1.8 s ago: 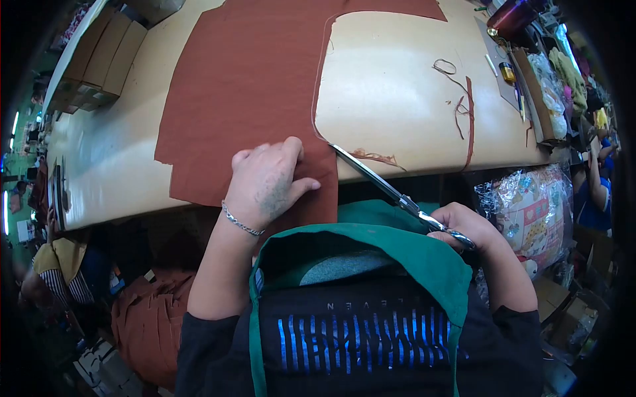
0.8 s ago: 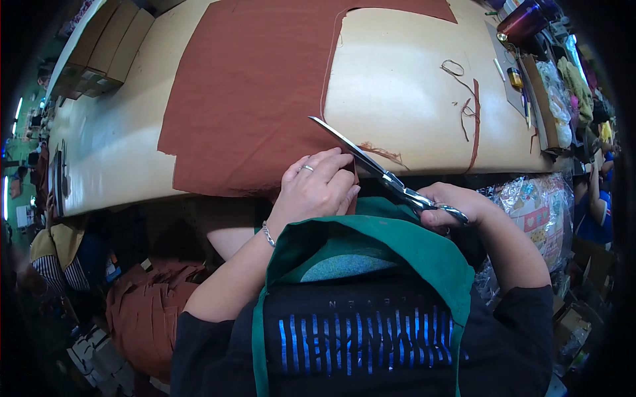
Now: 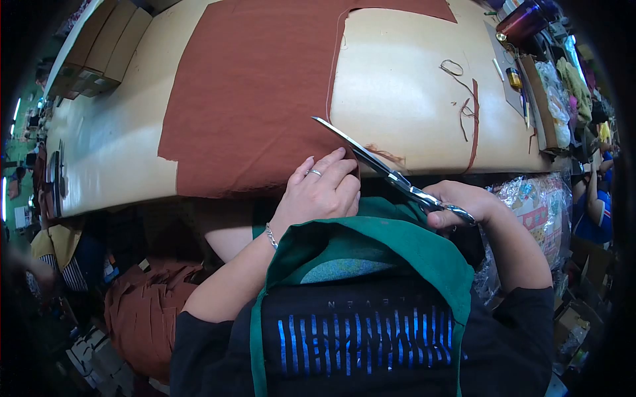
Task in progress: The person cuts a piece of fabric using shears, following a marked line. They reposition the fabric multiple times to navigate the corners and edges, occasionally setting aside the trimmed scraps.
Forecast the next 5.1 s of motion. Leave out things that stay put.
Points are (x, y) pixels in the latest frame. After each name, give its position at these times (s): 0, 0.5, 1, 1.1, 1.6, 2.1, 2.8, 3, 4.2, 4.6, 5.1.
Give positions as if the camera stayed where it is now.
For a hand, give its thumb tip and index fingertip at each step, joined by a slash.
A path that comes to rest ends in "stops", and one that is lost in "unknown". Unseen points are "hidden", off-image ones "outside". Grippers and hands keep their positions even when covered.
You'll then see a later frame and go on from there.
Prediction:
rust-brown fabric piece: (258, 94) (262, 94) (268, 95) (272, 96) (305, 94) (349, 94) (349, 89) (348, 89) (327, 87) (272, 103) (287, 108)
large steel shears: (396, 180) (399, 181) (407, 186) (410, 188) (425, 199) (448, 208) (447, 195) (446, 187) (443, 188) (405, 180) (429, 185)
left hand: (354, 194)/(348, 186) (360, 196)/(354, 191) (366, 196)/(361, 186) (372, 195)/(366, 184) (390, 198)/(387, 185) (419, 183)/(415, 176) (427, 189)/(419, 184) (429, 195)/(422, 190) (303, 189)/(314, 143) (247, 213)/(251, 196) (343, 185)/(373, 157)
right hand: (427, 224)/(429, 221) (426, 226)/(432, 221) (426, 229)/(434, 228) (428, 232)/(435, 233) (439, 244)/(450, 243) (451, 250)/(458, 253) (467, 237)/(459, 240) (465, 226)/(458, 233) (439, 226)/(444, 238) (406, 221)/(421, 230) (432, 233)/(441, 239)

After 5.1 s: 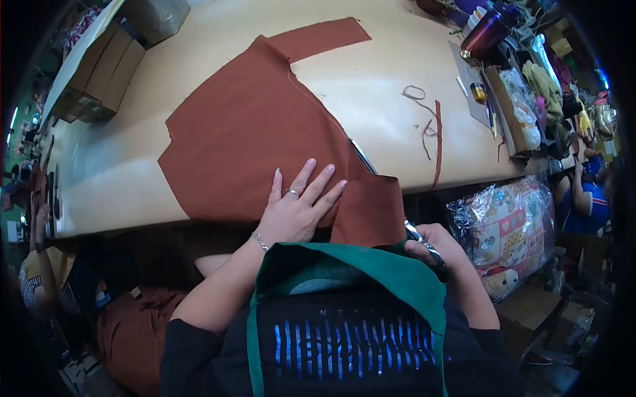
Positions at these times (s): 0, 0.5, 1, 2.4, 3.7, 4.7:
rust-brown fabric piece: (263, 144) (266, 146) (266, 150) (248, 155) (250, 160) (247, 163)
large steel shears: (396, 203) (400, 211) (396, 212) (385, 220) (379, 219) (369, 209)
left hand: (315, 210)/(340, 183) (345, 218)/(352, 184) (335, 244)/(340, 200) (326, 237)/(333, 201) (332, 249)/(339, 210) (334, 258)/(345, 223)
right hand: (401, 247)/(412, 252) (409, 251)/(419, 257) (417, 252)/(415, 256) (405, 261)/(415, 257) (382, 256)/(390, 259) (372, 250)/(381, 255)

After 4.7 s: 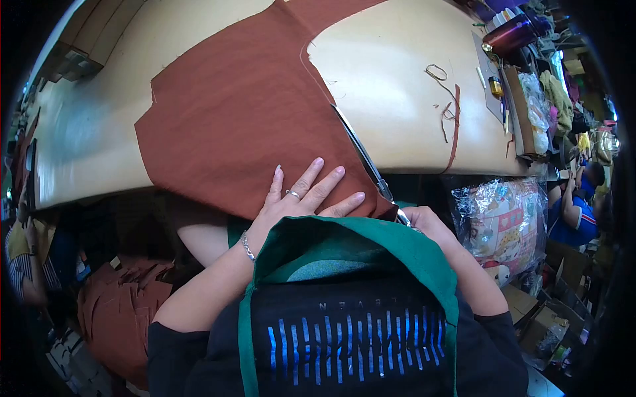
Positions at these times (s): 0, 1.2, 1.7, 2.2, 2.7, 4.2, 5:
rust-brown fabric piece: (250, 119) (249, 123) (245, 124) (248, 125) (256, 131) (310, 132) (326, 143)
large steel shears: (383, 186) (364, 152) (370, 160) (366, 147) (372, 156) (403, 165) (407, 175)
left hand: (341, 236)/(358, 198) (337, 253)/(363, 221) (330, 243)/(360, 216) (329, 243)/(358, 221) (348, 264)/(377, 225) (341, 227)/(358, 185) (361, 240)/(378, 188)
right hand: (385, 231)/(389, 236) (383, 185)/(379, 211) (380, 198)/(381, 210) (383, 178)/(390, 200) (372, 177)/(378, 199) (428, 196)/(424, 211) (420, 208)/(410, 220)

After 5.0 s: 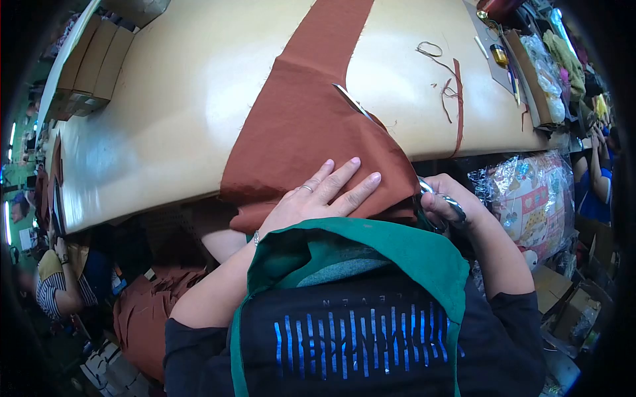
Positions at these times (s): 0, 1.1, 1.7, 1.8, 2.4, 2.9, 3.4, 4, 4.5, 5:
rust-brown fabric piece: (313, 144) (344, 149) (345, 148) (345, 148) (344, 150) (341, 119) (356, 121) (366, 125) (369, 128) (368, 134)
large steel shears: (405, 164) (415, 180) (414, 168) (413, 166) (412, 170) (407, 165) (413, 166) (424, 172) stops
left hand: (360, 237)/(373, 182) (376, 208)/(385, 165) (368, 213)/(385, 180) (368, 213)/(387, 182) (372, 223)/(393, 185) (354, 191)/(381, 149) (355, 174)/(362, 162) (377, 182)/(387, 167) (377, 182)/(387, 172) (376, 184)/(386, 175)
right hand: (419, 198)/(417, 211) (420, 223)/(416, 230) (434, 207)/(421, 219) (433, 205)/(418, 218) (419, 207)/(415, 220) (409, 213)/(406, 221) (417, 208)/(420, 222) (425, 217)/(422, 223) (443, 215)/(442, 223) (441, 219)/(441, 223)

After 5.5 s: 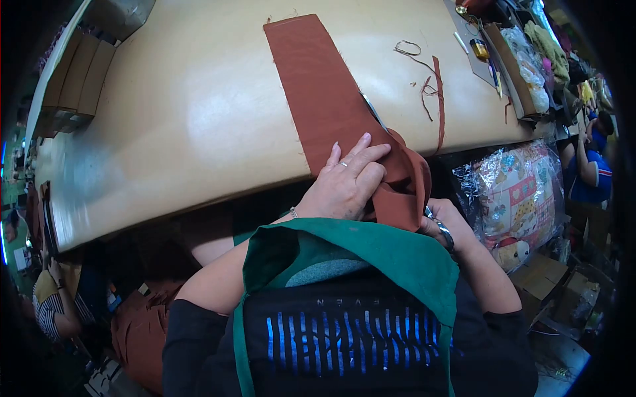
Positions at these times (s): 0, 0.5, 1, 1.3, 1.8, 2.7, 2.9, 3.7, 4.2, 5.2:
rust-brown fabric piece: (353, 139) (360, 141) (365, 146) (365, 148) (366, 150) (237, 139) (223, 147) (276, 136) hidden hidden
large steel shears: (412, 179) (415, 180) (417, 175) (416, 176) (418, 181) (432, 157) (419, 165) (426, 199) (415, 170) (412, 161)
left hand: (370, 195)/(376, 175) (384, 200)/(386, 180) (371, 210)/(392, 193) (372, 206)/(391, 193) (394, 224)/(394, 200) (193, 159)/(203, 140) (239, 134)/(260, 74) (288, 130)/(317, 108) unknown
right hand: (410, 222)/(408, 223) (403, 228)/(402, 221) (407, 224)/(400, 209) (411, 222)/(402, 213) (411, 227)/(404, 221) (450, 184)/(431, 211) (432, 198)/(421, 220) (439, 245)/(435, 253) (426, 209)/(424, 226) (417, 198)/(421, 217)

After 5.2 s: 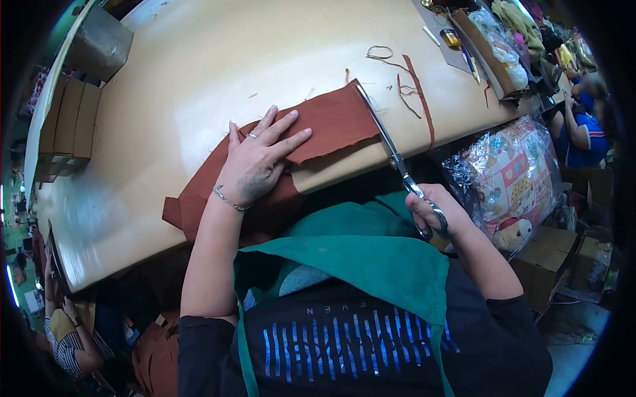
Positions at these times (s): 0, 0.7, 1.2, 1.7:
rust-brown fabric piece: hidden (269, 166) (240, 173) (210, 119)
large steel shears: (397, 163) (394, 150) (447, 97) (419, 95)
right hand: (406, 198)/(415, 215) (393, 184)/(413, 202) (429, 133)/(448, 140) (412, 137)/(441, 131)

